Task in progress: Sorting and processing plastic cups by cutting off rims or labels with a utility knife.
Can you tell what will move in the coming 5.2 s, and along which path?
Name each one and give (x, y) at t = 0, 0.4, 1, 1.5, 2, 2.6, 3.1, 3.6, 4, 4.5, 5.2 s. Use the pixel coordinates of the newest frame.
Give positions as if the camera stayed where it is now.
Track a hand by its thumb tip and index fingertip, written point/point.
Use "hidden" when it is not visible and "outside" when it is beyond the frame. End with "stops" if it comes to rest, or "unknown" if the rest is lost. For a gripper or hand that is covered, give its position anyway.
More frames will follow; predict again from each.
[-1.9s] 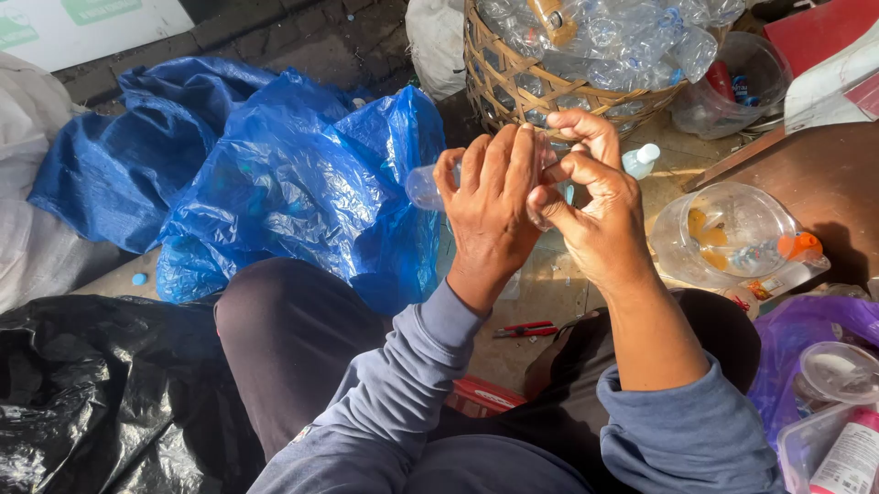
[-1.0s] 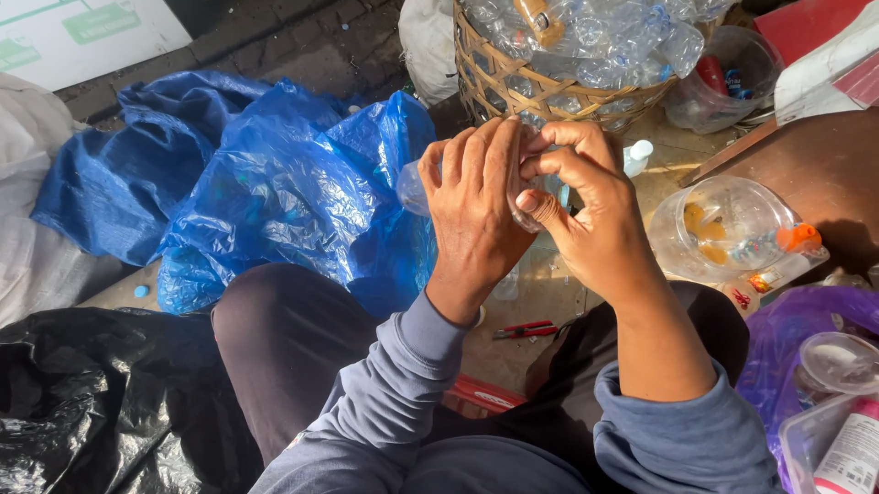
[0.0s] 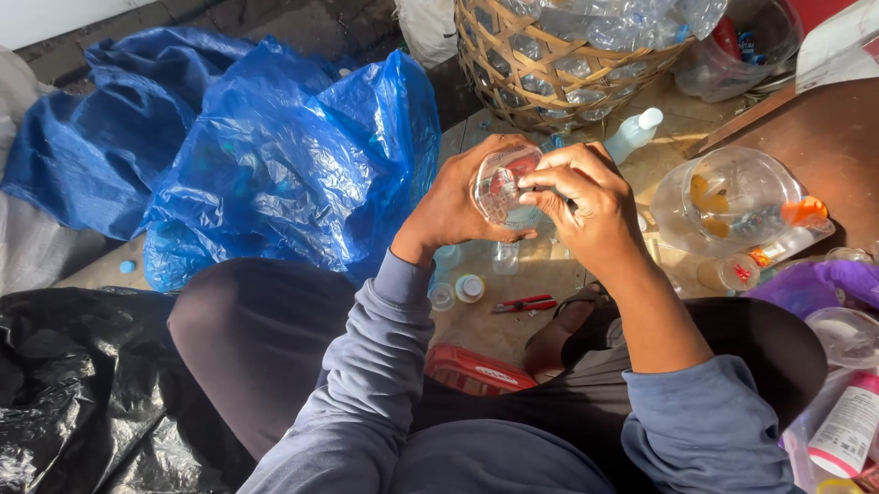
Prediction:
tall clear plastic cup: (508, 187) (494, 200) (492, 222) (507, 231) (514, 236) (486, 218) (485, 213) (482, 215) (484, 214) (489, 221) (490, 208)
thin dark straw: hidden (586, 168) (588, 249) (635, 265) stops
red utility knife: (525, 305) (525, 305) (525, 305) (525, 305) (525, 305) (512, 314) (559, 232) (518, 242) (513, 228) (519, 243) (590, 227)
red-printed film lid: (511, 184) (494, 197) (493, 218) (508, 229) (516, 236) (487, 217) (486, 212) (489, 216) (491, 215) (498, 225) (492, 207)
left hand: (536, 235)/(530, 148) (514, 242)/(503, 178) (518, 251)/(498, 203) (527, 270)/(515, 212) (527, 282)/(519, 213) (505, 259)/(493, 189) (496, 245)/(486, 188) (500, 233)/(493, 186) (501, 234)/(493, 189) (499, 244)/(496, 195) (505, 250)/(494, 179)
right hand: (518, 196)/(523, 179) (666, 156)/(670, 154) (620, 280)/(617, 279) (661, 310)/(667, 315) (559, 230)/(545, 221) (528, 315)/(525, 304) (566, 242)/(570, 234) (531, 247)/(530, 243) (533, 250)/(525, 221) (542, 267)/(520, 236) (567, 235)/(590, 236)

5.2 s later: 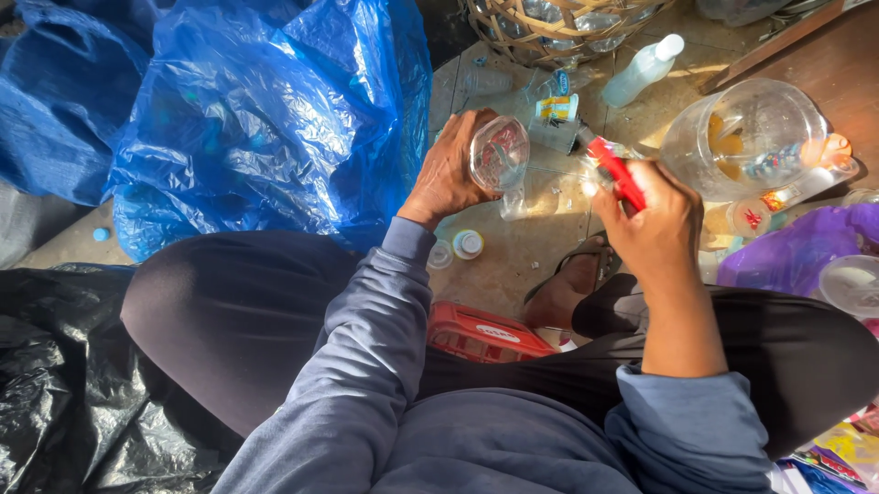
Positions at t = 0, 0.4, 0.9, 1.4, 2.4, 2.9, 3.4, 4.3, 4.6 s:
tall clear plastic cup: (497, 155) (527, 175) (535, 209) (542, 242) (519, 188) (504, 181) (474, 208) (457, 151) (463, 153)
red utility knife: (614, 172) (570, 159) (596, 160) (584, 174) (595, 161) (577, 177) (641, 173) (551, 215) (562, 221)
red-printed film lid: (500, 154) (534, 174) (547, 200) (554, 221) (544, 187) (533, 202) (577, 196) (542, 236) (545, 244)
left hand: (515, 201)/(501, 122) (532, 213)/(522, 141) (536, 251)/(545, 197) (539, 278)/(547, 250) (540, 228)/(527, 179) (517, 224)/(521, 176) (485, 199)/(499, 187) (472, 155)/(462, 124) (492, 174)/(473, 147)
right hand: (585, 182)/(611, 181) (546, 183)/(570, 175) (567, 172)/(586, 164) (547, 178)/(564, 174) (525, 186)/(557, 196) (515, 230)/(559, 211) (576, 182)/(613, 180) (541, 235)/(553, 240) (547, 235)/(561, 245)

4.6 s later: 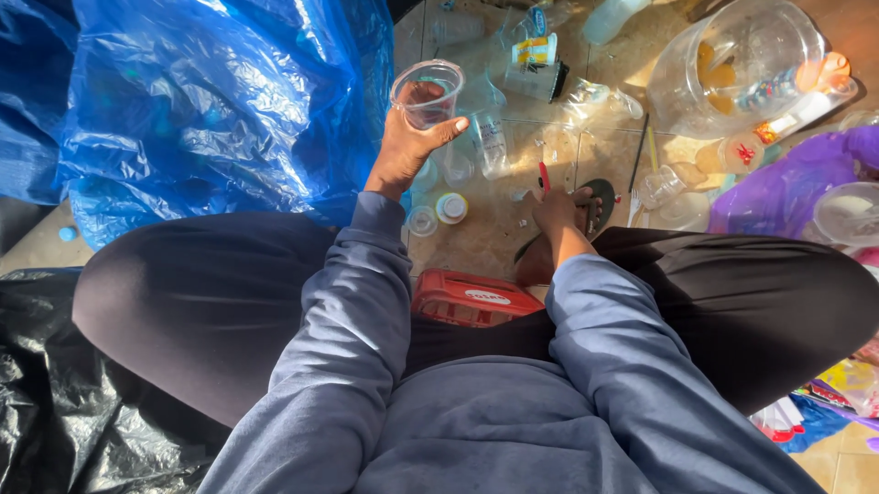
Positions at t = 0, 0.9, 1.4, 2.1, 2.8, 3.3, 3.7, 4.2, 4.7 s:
tall clear plastic cup: (431, 107) (446, 120) (427, 99) (502, 71) (437, 83) (372, 86) (349, 47) (395, 51) (444, 87)
red utility knife: (544, 177) hidden hidden (529, 189) stops
red-printed film lid: (529, 203) hidden hidden (507, 198) stops
tall clear plastic cup: (426, 106) (426, 106) (426, 106) (426, 106) (426, 106) (426, 106) (420, 106) (450, 116) (466, 109)
left hand: (464, 127)/(441, 101) (470, 121)/(451, 103) (428, 89)/(424, 78) (422, 94)/(388, 47) (442, 79)/(399, 35) (386, 66)/(352, 42) (363, 54)/(321, 26) (412, 61)/(330, 8) (449, 109)/(443, 68)
right hand: (530, 193)/(545, 202) (452, 188)/(466, 144) (457, 164)/(466, 139) (522, 122)/(536, 89) (457, 141)/(470, 84) (394, 158)/(407, 105) (427, 136)/(422, 124) (443, 125)/(465, 76) (438, 99)/(477, 20)

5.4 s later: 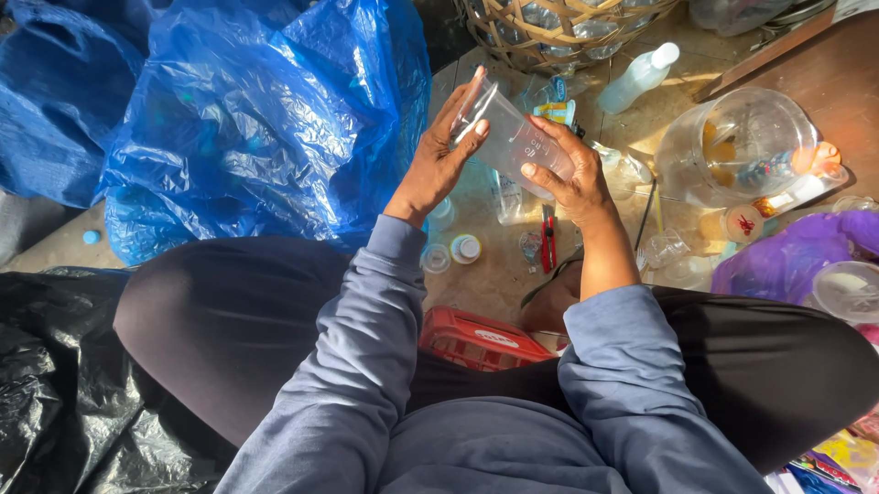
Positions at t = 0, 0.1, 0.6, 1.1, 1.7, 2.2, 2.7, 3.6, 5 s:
tall clear plastic cup: (505, 134) (508, 140) (498, 159) (462, 148) (455, 148) (447, 146) stops
red utility knife: (548, 240) (548, 240) (548, 240) (548, 240) (548, 240) (548, 240) (548, 240) (548, 240) (557, 168)
tall clear plastic cup: (521, 147) (523, 151) (512, 166) (464, 155) (457, 156) (448, 153) stops
small clear cup with dark lettering: (508, 199) (508, 199) (508, 199) (515, 193) (517, 190) (528, 213) (495, 214) stops
clear cup with blue-edged rim: (509, 141) (509, 141) (509, 141) (509, 141) (509, 141) (509, 141) (509, 141) (523, 117) (510, 153)
blue multicolored film lid: hidden hidden hidden hidden hidden hidden hidden (536, 106) (514, 149)
left hand: (491, 128)/(485, 75) (488, 133)/(483, 80) (479, 126)/(487, 95) (476, 172)/(472, 119) (464, 175)/(472, 112) (474, 173)/(471, 109) (476, 178)/(471, 113) (536, 139)/(518, 57) (524, 169)/(507, 109)
right hand: (526, 173)/(532, 123) (533, 177)/(537, 123) (519, 188)/(516, 141) (513, 203)/(531, 184) (511, 209)/(536, 181) (522, 230)/(535, 199) (548, 209)/(543, 175) (532, 128)/(542, 105) (565, 190)/(558, 183)

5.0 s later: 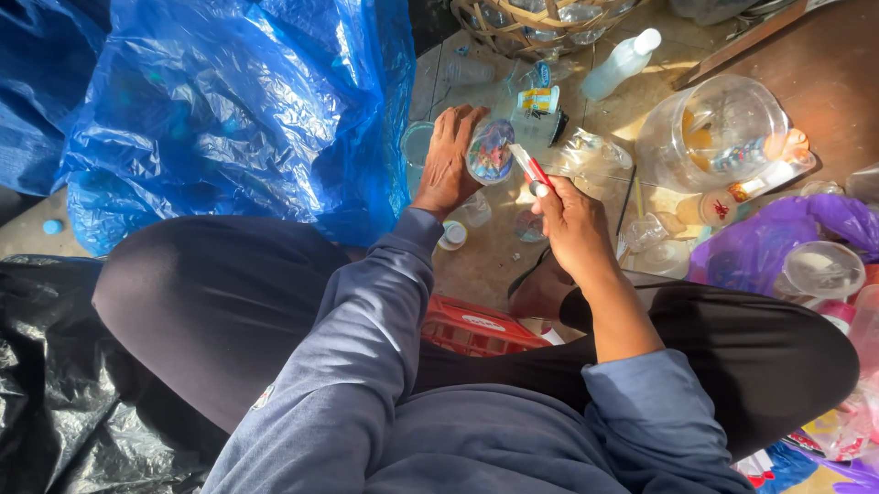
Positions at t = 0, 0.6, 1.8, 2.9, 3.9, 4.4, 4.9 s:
red utility knife: (533, 172) (535, 183) (584, 185) (564, 178) (589, 165) (599, 190) (586, 187)
clear cup with blue-edged rim: (489, 151) (502, 171) (508, 162) (537, 161) (536, 156) (507, 147) (510, 157)
blue multicolored film lid: (492, 150) (510, 171) (516, 161) (551, 157) (550, 146) (521, 143) (526, 155)
left hand: (502, 170)/(485, 109) (518, 167)/(512, 133) (513, 196)/(512, 125) (533, 176)/(534, 149) (531, 216)/(532, 99) (512, 167)/(527, 111) (520, 173)/(529, 123)
right hand: (542, 192)/(535, 185) (541, 200)/(547, 205) (592, 194)/(596, 182) (541, 191)/(552, 199) (550, 178)/(559, 175) (585, 202)/(593, 179) (576, 197)/(592, 175)

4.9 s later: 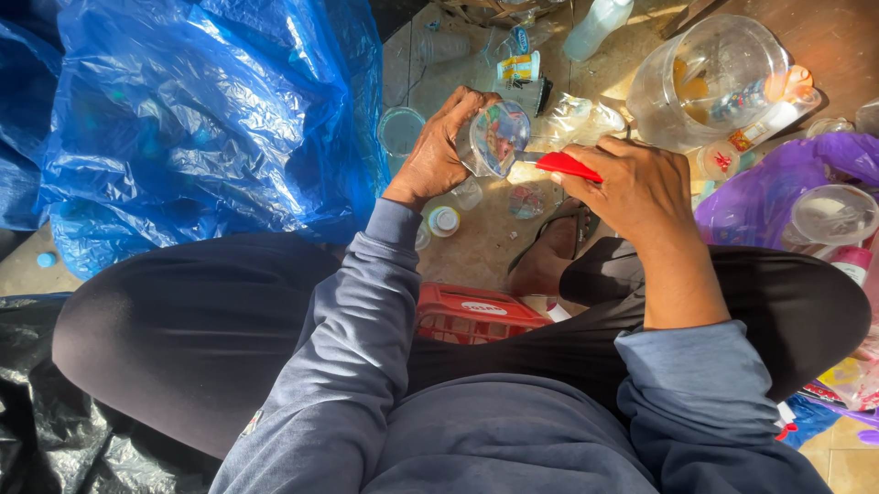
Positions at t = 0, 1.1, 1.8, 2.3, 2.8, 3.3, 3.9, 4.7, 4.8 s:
red utility knife: (563, 165) (548, 183) (552, 193) (572, 132) (615, 156) (573, 166) (601, 164) (689, 111) (669, 118)
clear cup with blue-edged rim: (493, 140) (492, 185) (495, 197) (518, 152) (516, 188) (506, 180) (516, 186) (546, 174) (555, 164)
blue multicolored film lid: (503, 137) (514, 172) (515, 175) (550, 154) (566, 179) (556, 177) (569, 184) (653, 138) (639, 137)
left hand: (499, 157)/(501, 104) (504, 152)/(490, 187) (494, 133)/(520, 184) (532, 199)/(551, 129) (513, 156)/(506, 160) (517, 151)/(537, 163) (503, 155)/(515, 172) (556, 204)/(554, 200) (549, 188)/(556, 192)
right hand: (558, 176)/(573, 150) (516, 200)/(531, 202) (522, 217)/(531, 208) (544, 166)/(554, 161) (562, 202)/(572, 171) (535, 194)/(546, 185) (555, 185)/(566, 189) (647, 133)/(644, 127) (619, 144)/(625, 129)

